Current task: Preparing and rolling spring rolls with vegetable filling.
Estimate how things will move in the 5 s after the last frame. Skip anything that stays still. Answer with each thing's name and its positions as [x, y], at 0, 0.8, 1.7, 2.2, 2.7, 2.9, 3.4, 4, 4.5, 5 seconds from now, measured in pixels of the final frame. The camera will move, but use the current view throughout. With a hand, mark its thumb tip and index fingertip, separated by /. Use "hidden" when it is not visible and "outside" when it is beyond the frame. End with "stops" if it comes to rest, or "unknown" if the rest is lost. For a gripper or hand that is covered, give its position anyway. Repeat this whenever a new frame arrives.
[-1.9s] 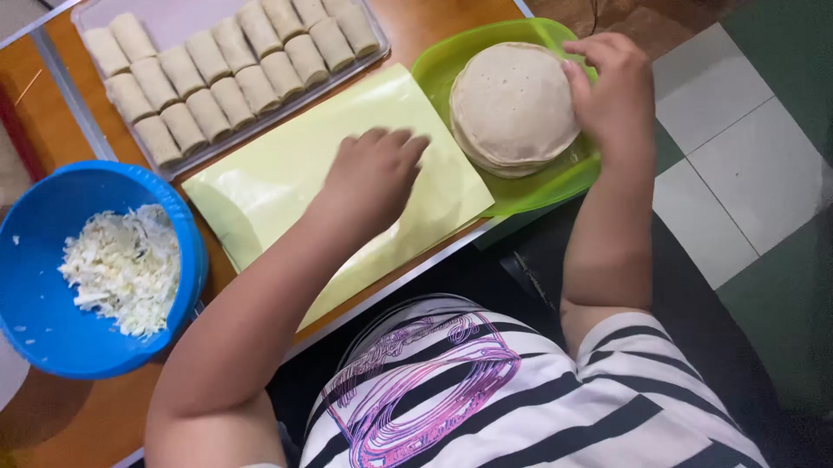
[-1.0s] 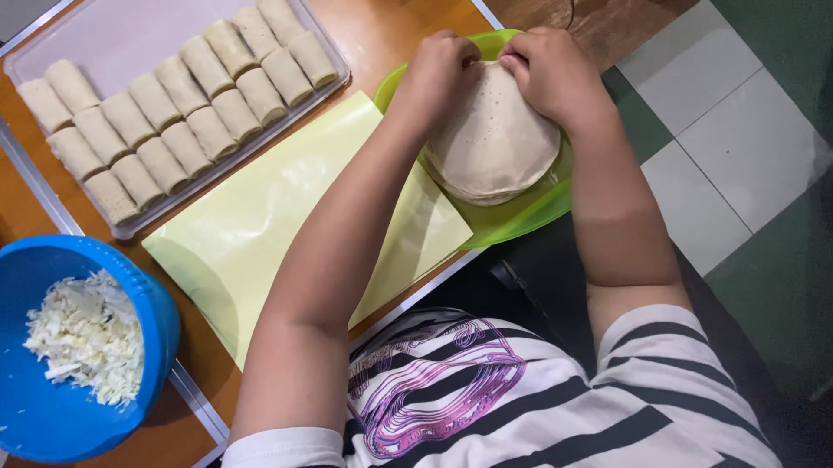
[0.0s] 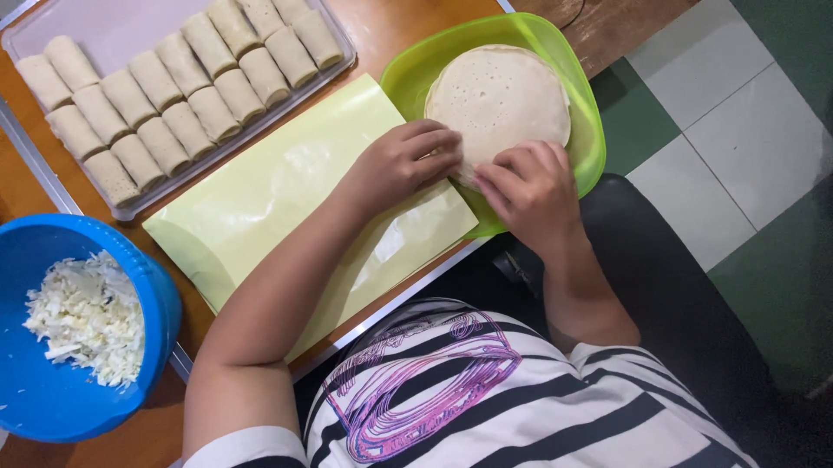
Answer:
round spring roll wrapper: [498, 113] [498, 113] [498, 113] [499, 114] [501, 110] [503, 110] [506, 103] [517, 107] stops
left hand: [453, 168]/[456, 155] [442, 166]/[457, 151] [439, 175]/[460, 156] [469, 182]/[478, 159] [477, 177]/[479, 166] [479, 173]/[484, 161] [501, 169]/[513, 152] [508, 179]/[517, 152] [532, 160]/[527, 143] [525, 166]/[507, 136]
right hand: [479, 182]/[480, 171] [484, 189]/[485, 177] [488, 184]/[490, 176] [491, 176]/[497, 168] [488, 188]/[505, 162] [501, 178]/[506, 167] [509, 168]/[517, 156] [541, 163]/[551, 151] [546, 151]/[557, 135] [557, 139]/[562, 123]

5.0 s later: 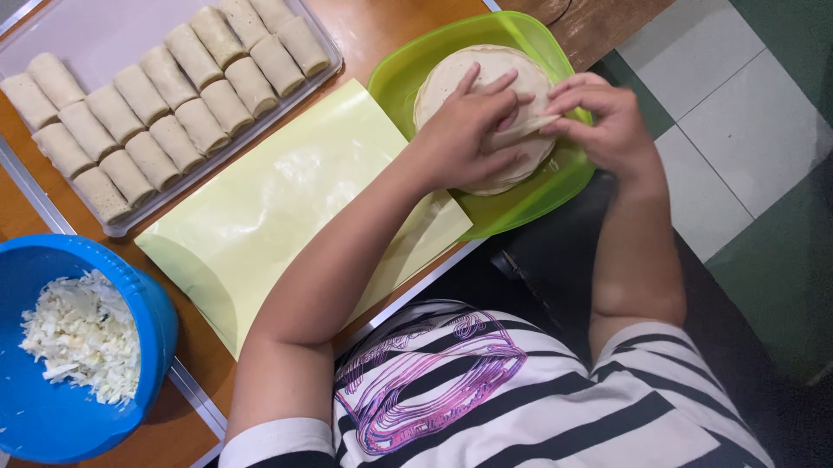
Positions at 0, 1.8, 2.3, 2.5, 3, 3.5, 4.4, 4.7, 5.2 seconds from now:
round spring roll wrapper: [505, 94] [464, 43] [410, 33] [350, 63] [314, 195] [315, 254] [355, 266] [339, 213] [355, 217]
left hand: [517, 157]/[497, 127] [455, 4]/[461, 1] [387, 16]/outside [345, 116]/[333, 83] [282, 215]/[279, 191] [284, 259]/[295, 225] [255, 241]/[354, 209] [301, 235]/[312, 197] [315, 236]/[299, 198]

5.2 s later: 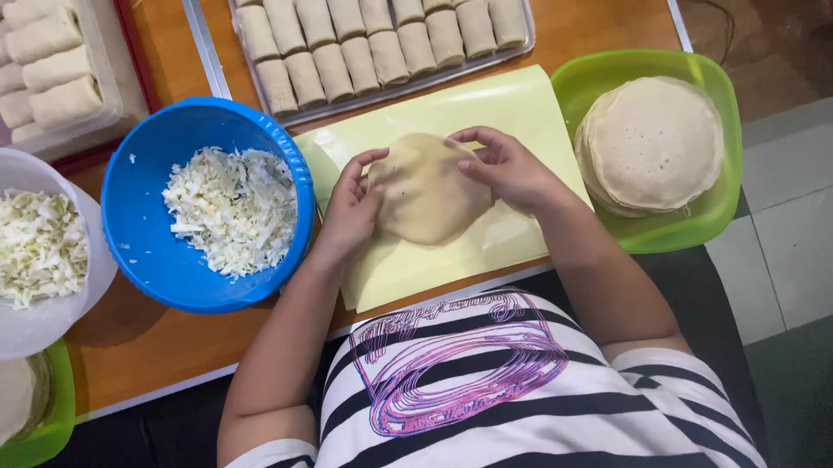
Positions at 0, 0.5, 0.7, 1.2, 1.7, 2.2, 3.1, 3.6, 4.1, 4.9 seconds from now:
round spring roll wrapper: [429, 187] [429, 178] [428, 178] [426, 183] [424, 177] [422, 176] [418, 171] [407, 174] stops
left hand: [385, 191]/[386, 150] [374, 183]/[393, 143] [371, 180]/[391, 138] [373, 195]/[383, 152] [375, 178]/[384, 138] [378, 181]/[381, 144] [385, 217]/[374, 182] [405, 274]/[407, 229] [401, 263]/[403, 242] [394, 255]/[395, 240]
right hand: [460, 164]/[450, 143] [463, 157]/[450, 135] [460, 159]/[450, 137] [464, 173]/[451, 153] [462, 161]/[455, 139] [473, 154]/[470, 124] [429, 234]/[425, 227] [458, 235]/[437, 223] [425, 206]/[400, 193] [237, 163]/[237, 166]

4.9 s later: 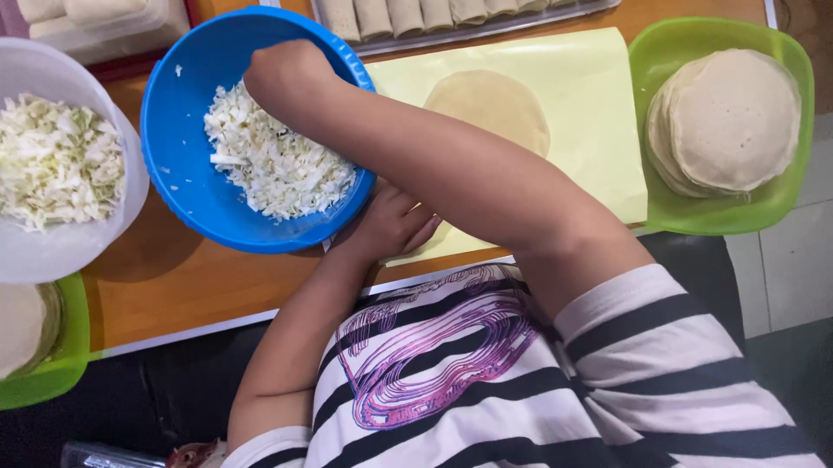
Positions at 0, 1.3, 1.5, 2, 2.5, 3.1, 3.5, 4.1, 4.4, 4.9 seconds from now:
pinch of shredded cabbage: hidden hidden hidden hidden hidden [374, 150] [483, 158] [483, 170] [488, 172] [488, 174]
left hand: [437, 216]/[441, 199] [427, 229]/[432, 202] [407, 263]/[411, 237] [420, 258]/[424, 232] [431, 219]/[433, 194] [435, 207]/[434, 203] [434, 206]/[434, 187] [474, 185]/[467, 154] [483, 187]/[476, 162] [484, 190]/[480, 162]
right hand: [278, 90]/[277, 95] [270, 198]/[267, 195] [272, 200]/[273, 196] [265, 200]/[269, 196] [265, 193]/[265, 189] [374, 162]/[364, 147] [488, 165]/[478, 153] [495, 167]/[486, 152] [500, 168]/[487, 153] [503, 168]/[493, 157]

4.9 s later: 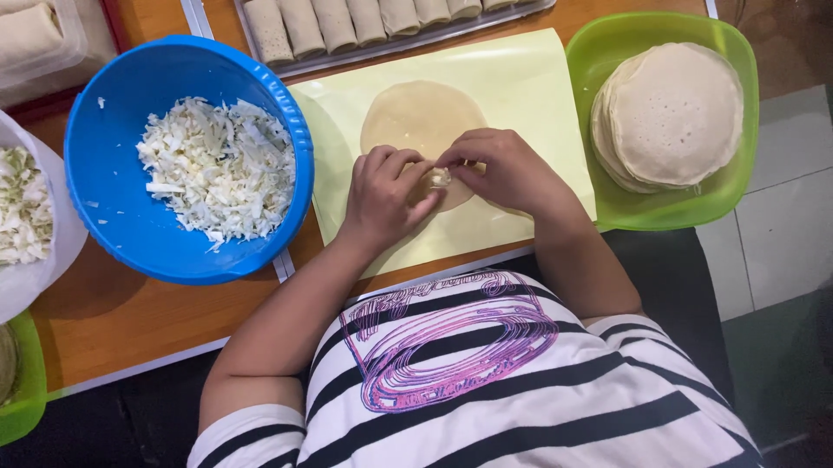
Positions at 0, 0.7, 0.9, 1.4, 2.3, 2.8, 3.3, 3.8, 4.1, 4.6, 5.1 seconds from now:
left hand: [437, 194]/[429, 167] [435, 185]/[432, 170] [436, 192]/[430, 168] [433, 185]/[427, 174] [433, 189]/[430, 169] [420, 197]/[423, 173] [421, 189]/[419, 182] [439, 188]/[438, 161] [437, 185]/[436, 157] [424, 191]/[421, 157] [433, 189]/[423, 142]
right hand: [451, 171]/[440, 161] [455, 166]/[448, 157] [456, 178]/[449, 155] [450, 177]/[443, 169] [450, 178]/[443, 163] [452, 181]/[445, 164] [448, 183]/[445, 165] [460, 168]/[452, 159] [453, 170]/[452, 156] [279, 166]/[253, 164] [231, 160]/[233, 159]

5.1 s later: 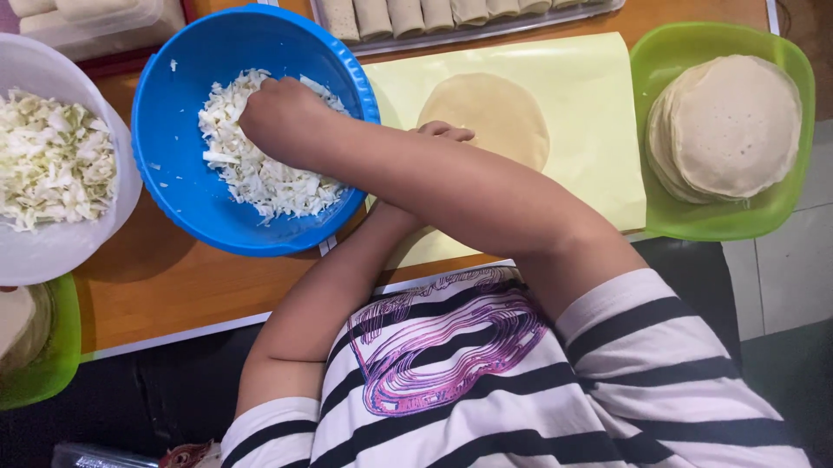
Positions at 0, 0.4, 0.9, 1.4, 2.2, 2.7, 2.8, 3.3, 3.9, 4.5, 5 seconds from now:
pinch of shredded cabbage: hidden hidden [458, 121] [486, 162] [491, 166] [498, 166] [497, 164] hidden hidden hidden hidden
left hand: [474, 183]/[469, 134] [472, 180]/[468, 136] [457, 163]/[461, 146] [476, 182]/[477, 150] [480, 186]/[474, 161] [471, 181]/[473, 160] [471, 181]/[471, 164] [476, 186]/[471, 168] [477, 184]/[474, 163] [476, 186]/[477, 162] [456, 186]/[469, 162]
right hand: [272, 133]/[274, 132] [270, 127]/[269, 128] [440, 136]/[444, 126] [494, 166]/[493, 159] [503, 171]/[500, 163] [509, 164]/[502, 156] [509, 164]/[500, 155] [493, 178]/[491, 161] [502, 174]/[497, 159] [494, 176]/[489, 159] [508, 173]/[501, 164]

